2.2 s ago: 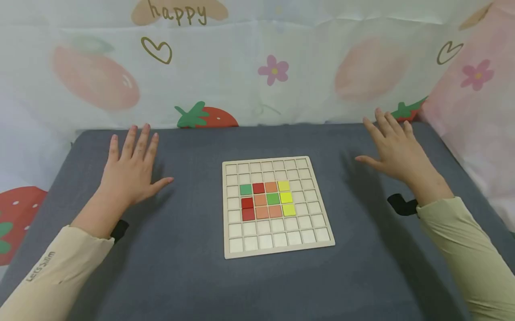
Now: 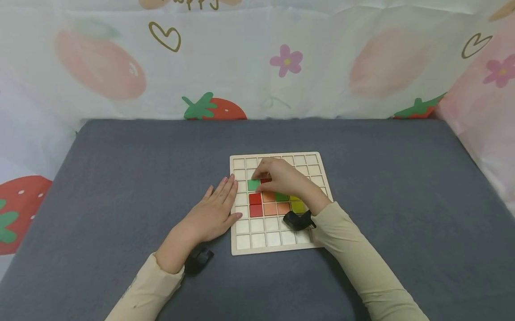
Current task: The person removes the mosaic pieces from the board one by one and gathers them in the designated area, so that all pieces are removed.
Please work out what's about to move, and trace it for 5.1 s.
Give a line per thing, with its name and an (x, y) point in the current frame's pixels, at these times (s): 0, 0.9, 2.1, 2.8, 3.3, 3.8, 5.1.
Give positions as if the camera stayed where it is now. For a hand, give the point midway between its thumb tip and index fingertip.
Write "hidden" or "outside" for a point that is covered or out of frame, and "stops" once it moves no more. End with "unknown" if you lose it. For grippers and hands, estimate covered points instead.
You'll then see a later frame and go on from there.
green square tile: (253, 185) (253, 185) (276, 177) (303, 172) (321, 170) (333, 170) (338, 174)
right hand: (252, 184) (251, 184) (272, 177) (299, 172) (315, 171) (327, 170) (332, 173)

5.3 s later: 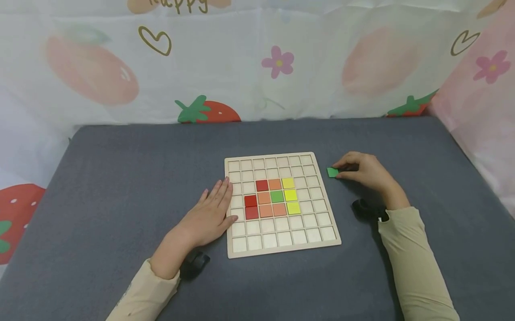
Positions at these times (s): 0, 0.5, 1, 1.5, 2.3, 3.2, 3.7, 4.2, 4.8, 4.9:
right hand: (327, 171) (328, 170) (327, 170) (327, 165) (315, 165) (281, 172) (265, 177) (262, 182) stops

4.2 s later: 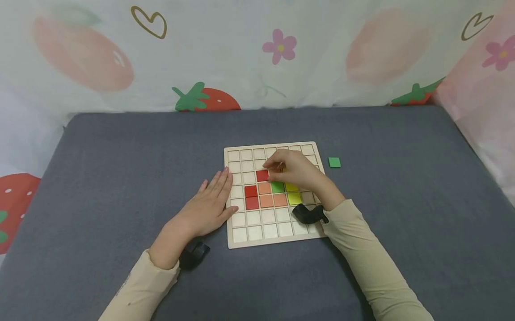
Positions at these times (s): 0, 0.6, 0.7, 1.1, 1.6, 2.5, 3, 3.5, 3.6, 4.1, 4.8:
red square tile: (262, 176) (262, 176) (262, 176) (262, 175) (262, 175) (268, 171) (284, 168) (301, 166) (303, 165) (311, 165) (325, 162)
right hand: (262, 173) (260, 175) (261, 175) (261, 175) (261, 175) (267, 171) (283, 167) (299, 166) (301, 165) (308, 165) (320, 164)

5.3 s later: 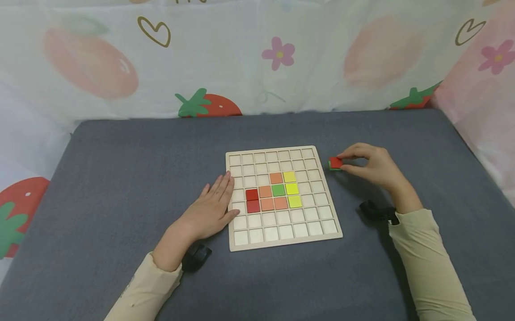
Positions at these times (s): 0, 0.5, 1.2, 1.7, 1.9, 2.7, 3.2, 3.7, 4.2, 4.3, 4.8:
red square tile: (336, 162) (348, 163) stops
right hand: (330, 164) (342, 163) (344, 165) (342, 166) (341, 166) (343, 164) (340, 162) (330, 159) (318, 161) (316, 161) (295, 164)

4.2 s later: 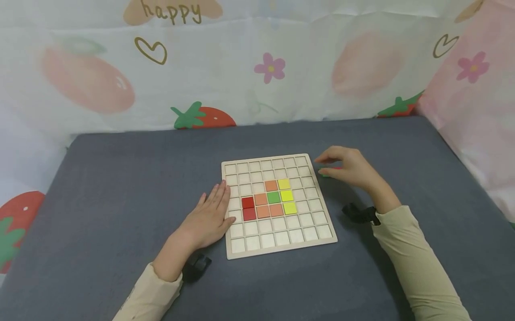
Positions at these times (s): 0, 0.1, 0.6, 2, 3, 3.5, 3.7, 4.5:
right hand: (311, 168) (308, 168) (289, 171) (268, 184) stops

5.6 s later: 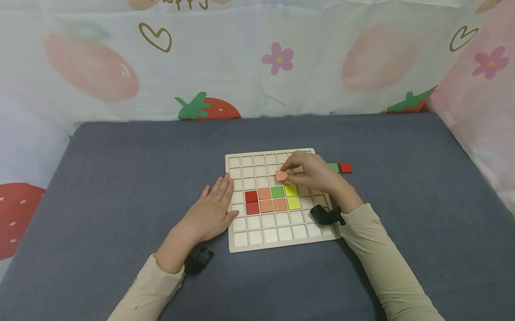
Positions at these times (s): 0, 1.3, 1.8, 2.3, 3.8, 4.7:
orange square tile: (281, 176) (288, 170) (297, 168) (310, 169) (338, 160) (357, 160)
right hand: (278, 175) (287, 170) (293, 169) (306, 170) (332, 162) (349, 161)

